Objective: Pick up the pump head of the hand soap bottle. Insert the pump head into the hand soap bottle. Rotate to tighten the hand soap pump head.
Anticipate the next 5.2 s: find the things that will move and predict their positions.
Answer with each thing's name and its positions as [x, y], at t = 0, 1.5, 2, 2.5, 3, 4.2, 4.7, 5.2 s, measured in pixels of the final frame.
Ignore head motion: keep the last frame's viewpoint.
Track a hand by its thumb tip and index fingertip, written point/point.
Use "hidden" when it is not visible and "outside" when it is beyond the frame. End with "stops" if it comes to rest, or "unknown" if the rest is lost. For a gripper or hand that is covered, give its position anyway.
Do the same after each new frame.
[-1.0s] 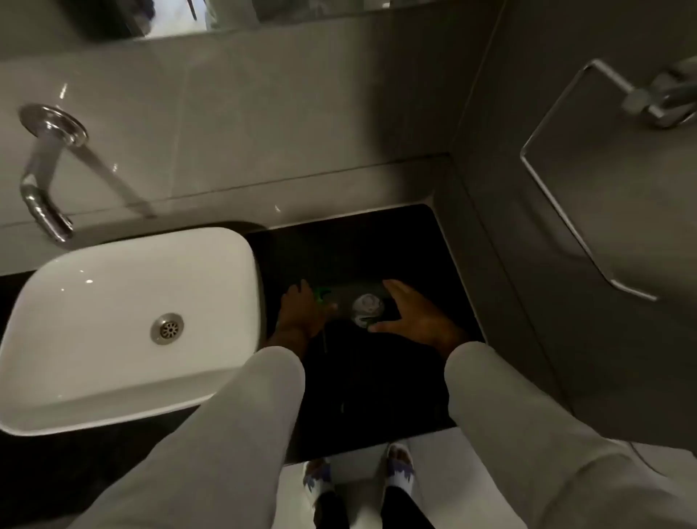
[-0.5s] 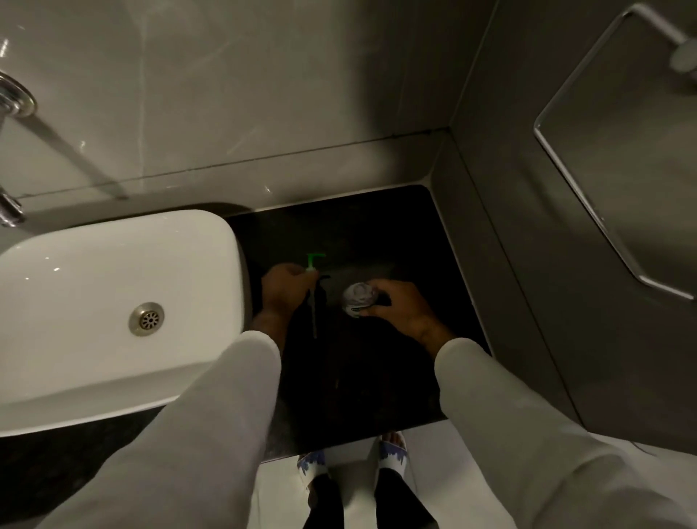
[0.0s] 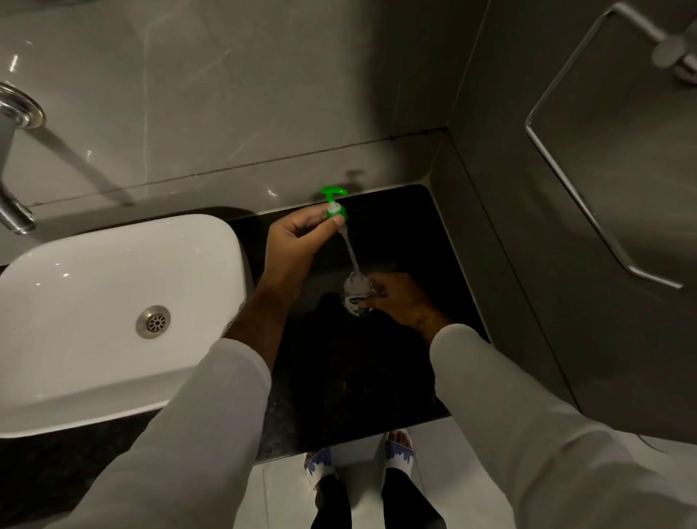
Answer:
green soap pump head with tube: [334, 204] [355, 270] [356, 268] [358, 271] [352, 272] [349, 270] [345, 266] [349, 274]
left hand: [334, 222]/[331, 210] [353, 286]/[350, 267] [367, 293]/[350, 240] [363, 287]/[347, 269] [364, 287]/[347, 274] [363, 279]/[349, 271] [354, 280]/[345, 268] [358, 290]/[353, 274]
right hand: [360, 306]/[363, 287] [359, 300]/[365, 285] [359, 299]/[360, 274] [358, 299]/[359, 277] [356, 298]/[360, 281] [353, 297]/[356, 281] [350, 298]/[352, 274] [353, 301]/[353, 276]

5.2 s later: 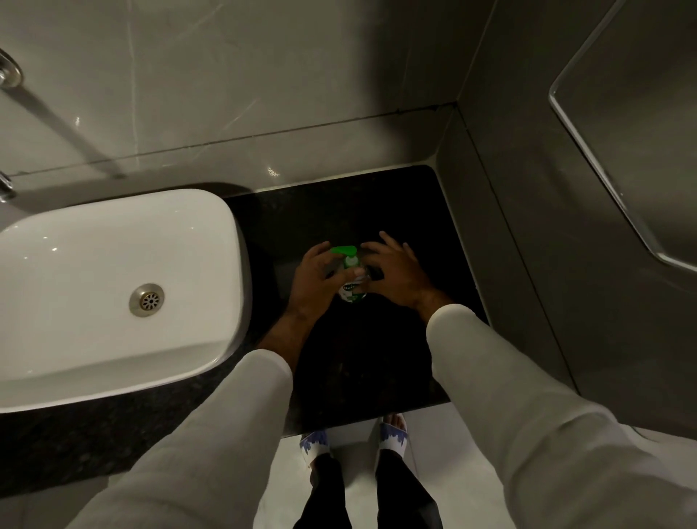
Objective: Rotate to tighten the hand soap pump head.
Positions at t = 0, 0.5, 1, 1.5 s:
left hand: [359, 273]/[354, 255] [356, 247]/[354, 237] [358, 241]/[342, 244] [356, 238]/[342, 255]

